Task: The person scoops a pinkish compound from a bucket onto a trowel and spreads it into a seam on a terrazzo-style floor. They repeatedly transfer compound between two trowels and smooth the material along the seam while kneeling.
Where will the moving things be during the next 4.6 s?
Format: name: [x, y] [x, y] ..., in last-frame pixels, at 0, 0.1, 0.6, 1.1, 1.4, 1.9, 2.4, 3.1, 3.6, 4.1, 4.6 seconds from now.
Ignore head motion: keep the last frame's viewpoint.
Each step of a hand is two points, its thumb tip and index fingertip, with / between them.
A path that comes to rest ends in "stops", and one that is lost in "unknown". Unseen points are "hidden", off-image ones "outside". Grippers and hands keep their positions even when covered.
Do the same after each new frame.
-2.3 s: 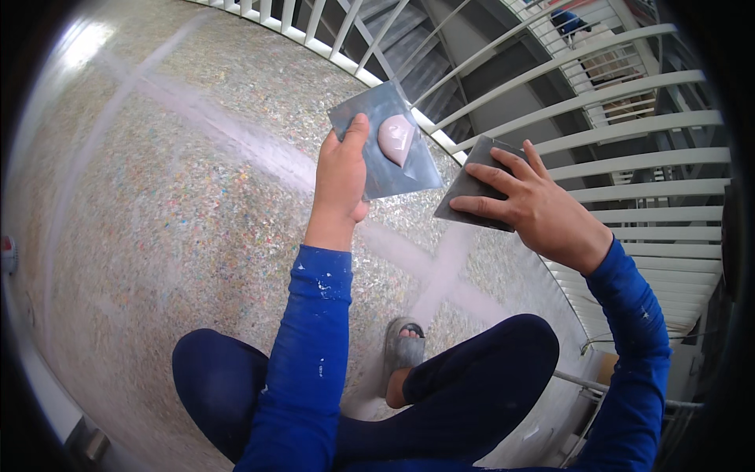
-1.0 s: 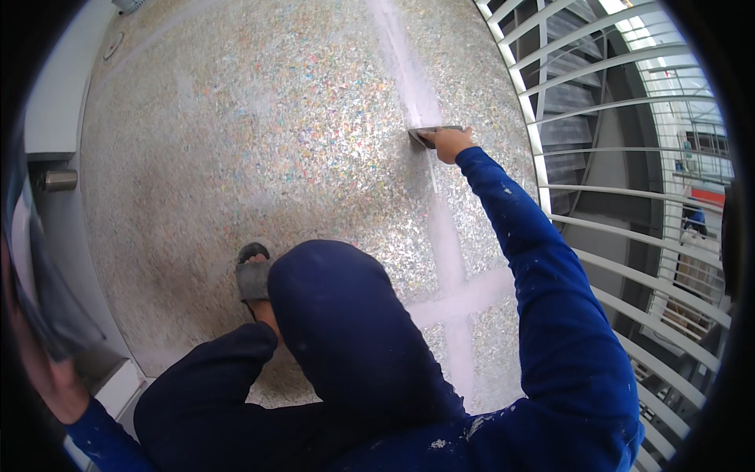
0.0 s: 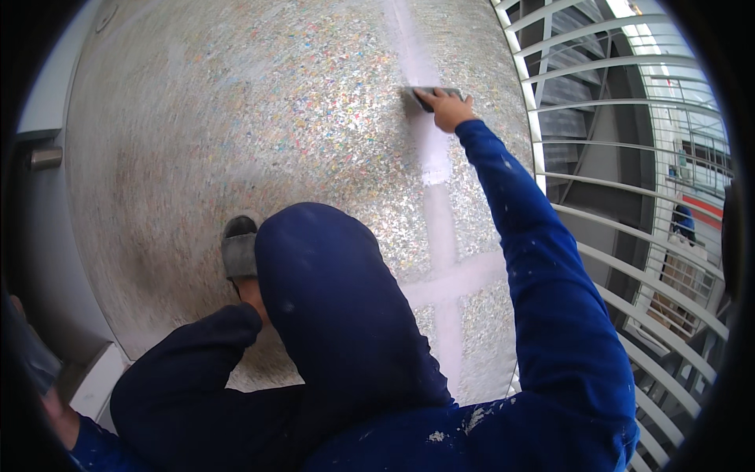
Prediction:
large blue-gray metal scraper: hidden hidden hidden hidden hidden hidden [76, 181] [411, 149] [343, 70] [143, 166] [36, 308]
small dark gray metal scraper: [435, 98] [428, 95] [448, 180] [460, 217] [424, 86] [447, 182] [450, 242] [469, 186] [459, 196] [427, 72] [422, 74]
left hand: [276, 279]/[268, 272] [278, 280]/[270, 274] [279, 281]/[270, 277] [277, 280]/[268, 275] [277, 280]/[267, 275] [259, 275]/[250, 269] [74, 106]/[116, 93] [406, 121]/[414, 122] [326, 44]/[328, 50] unknown
right hand: [445, 116]/[417, 92] [443, 107]/[416, 87] [455, 193]/[432, 173] [463, 229]/[444, 206] [439, 102]/[414, 83] [451, 196]/[430, 177] [452, 258]/[436, 236] [496, 214]/[448, 175] [496, 209]/[442, 191] [451, 81]/[417, 71] [444, 82]/[412, 70]

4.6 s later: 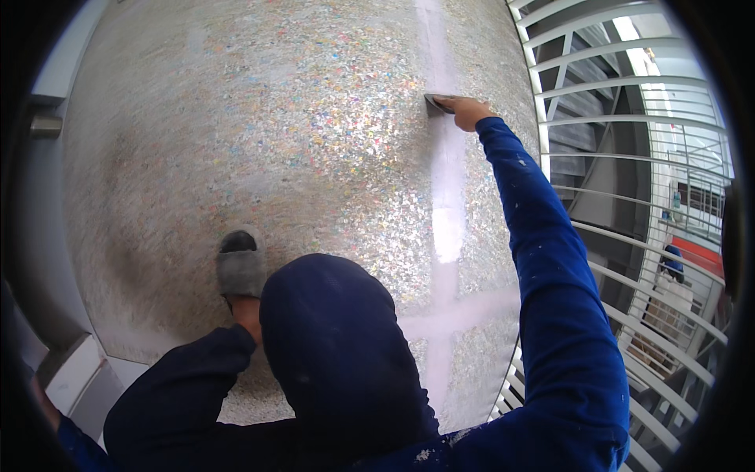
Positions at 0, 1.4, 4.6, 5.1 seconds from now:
small dark gray metal scraper: [445, 104] [443, 114] [440, 329] [643, 396]
right hand: [466, 116]/[435, 98] [462, 128]/[429, 110] [437, 345]/[428, 325] [600, 427]/[663, 392]

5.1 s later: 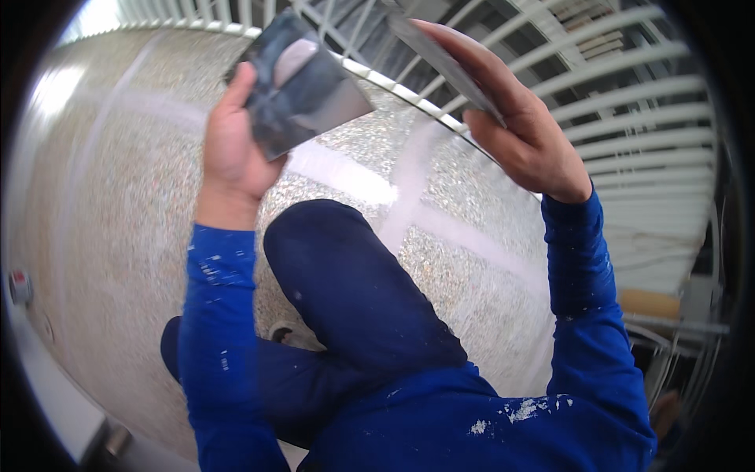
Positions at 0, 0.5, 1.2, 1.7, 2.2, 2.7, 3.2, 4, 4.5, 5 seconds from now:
large blue-gray metal scraper: [301, 85] [510, 141] [497, 190] [457, 143] [461, 140] [490, 155] [172, 102] outside outside outside
small dark gray metal scraper: [446, 67] [551, 218] [515, 220] [512, 188] [540, 192] [542, 180] [470, 184] [402, 217] [385, 219] [385, 231]
left hand: [243, 65]/[288, 47] [467, 70]/[514, 75] [511, 153]/[530, 159] [439, 114]/[479, 125] [442, 103]/[463, 109] [492, 127]/[497, 134] [142, 92]/[174, 75] outside outside outside
right hand: [486, 124]/[430, 43] [563, 229]/[549, 183] [552, 203]/[539, 190] [511, 209]/[518, 179] [550, 215]/[534, 183] [549, 204]/[522, 187] [486, 187]/[464, 172] [407, 217]/[395, 210] [391, 231]/[388, 210] [392, 244]/[386, 222]

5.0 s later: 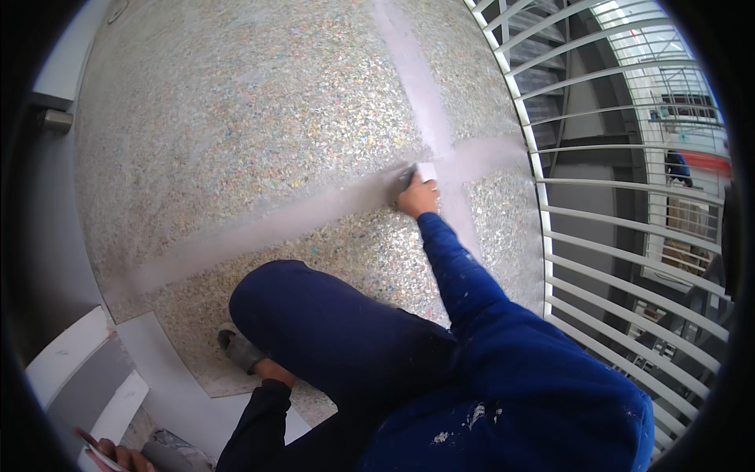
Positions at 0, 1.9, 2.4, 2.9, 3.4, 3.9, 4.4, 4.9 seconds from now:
large blue-gray metal scraper: [97, 455] hidden [132, 360] [406, 176] [379, 166] [386, 166] [382, 169] [389, 180]
small dark gray metal scraper: [409, 178] [435, 125] [451, 179] [498, 201] [489, 200] [460, 199] [436, 230] [474, 173]
right hand: [403, 193]/[417, 175] [449, 135]/[423, 120] [462, 193]/[437, 177] [505, 231]/[484, 177] [498, 221]/[478, 190] [474, 178]/[459, 175] [458, 255]/[434, 245] [489, 187]/[475, 168]

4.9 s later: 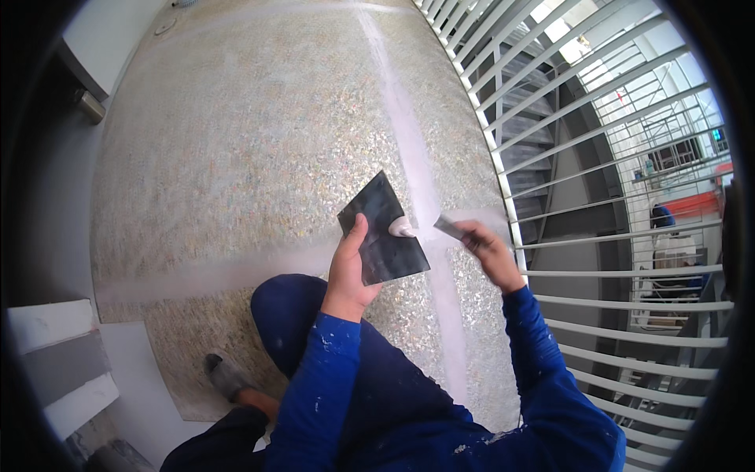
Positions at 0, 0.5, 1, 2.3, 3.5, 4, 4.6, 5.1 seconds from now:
large blue-gray metal scraper: [383, 230] [377, 235] [365, 222] [86, 275] [96, 395] [97, 390] [101, 410] [106, 419]
small dark gray metal scraper: [453, 231] [440, 278] [446, 256] [441, 258] [346, 253] [429, 241] [344, 248] [345, 253]
left hand: [362, 214]/[385, 208] [356, 220]/[373, 212] [343, 215]/[348, 206] [58, 263]/[74, 258] [75, 399]/[72, 389] [69, 385]/[75, 378] [73, 410]/[78, 403] [77, 421]/[81, 413]
right hand: [465, 243]/[454, 227] [434, 258]/[417, 260] [458, 241]/[448, 240] [447, 257]/[437, 248] [335, 260]/[351, 242] [422, 240]/[432, 227] [333, 256]/[352, 242] [347, 266]/[327, 248]

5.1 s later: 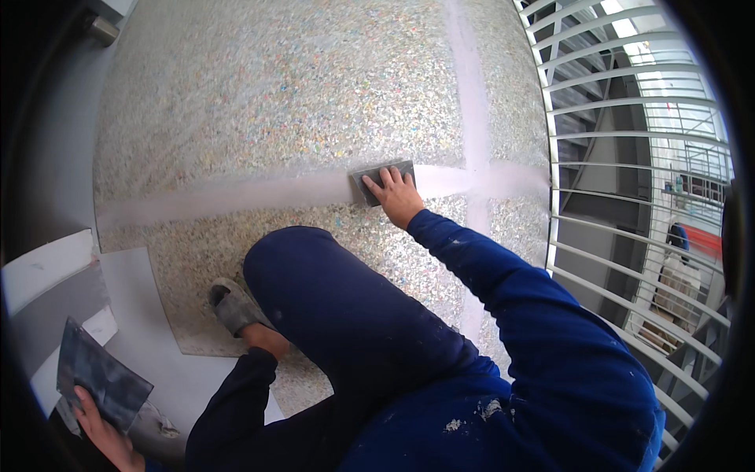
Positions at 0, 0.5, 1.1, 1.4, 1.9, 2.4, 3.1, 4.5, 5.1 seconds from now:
large blue-gray metal scraper: [101, 375] [85, 338] [96, 363] [103, 385] [113, 397] [100, 381] [107, 397] [115, 408] [113, 400]
small dark gray metal scraper: [385, 182] [424, 200] [416, 175] [353, 179] [367, 182] [433, 187] [329, 186] [304, 185] [330, 218]
left hand: [72, 387]/[75, 372] [55, 352]/[61, 334] [65, 368]/[72, 354] [75, 398]/[80, 387] [86, 417]/[88, 401] [74, 397]/[76, 379] [82, 419]/[84, 405] [98, 434]/[95, 415] [94, 426]/[92, 407]
right hand: [384, 197]/[366, 173] [423, 216]/[423, 190] [409, 182]/[426, 168] [342, 196]/[361, 171] [369, 198]/[350, 174] [429, 205]/[435, 177] [321, 204]/[340, 176] [296, 202]/[314, 173] [332, 229]/[317, 208]

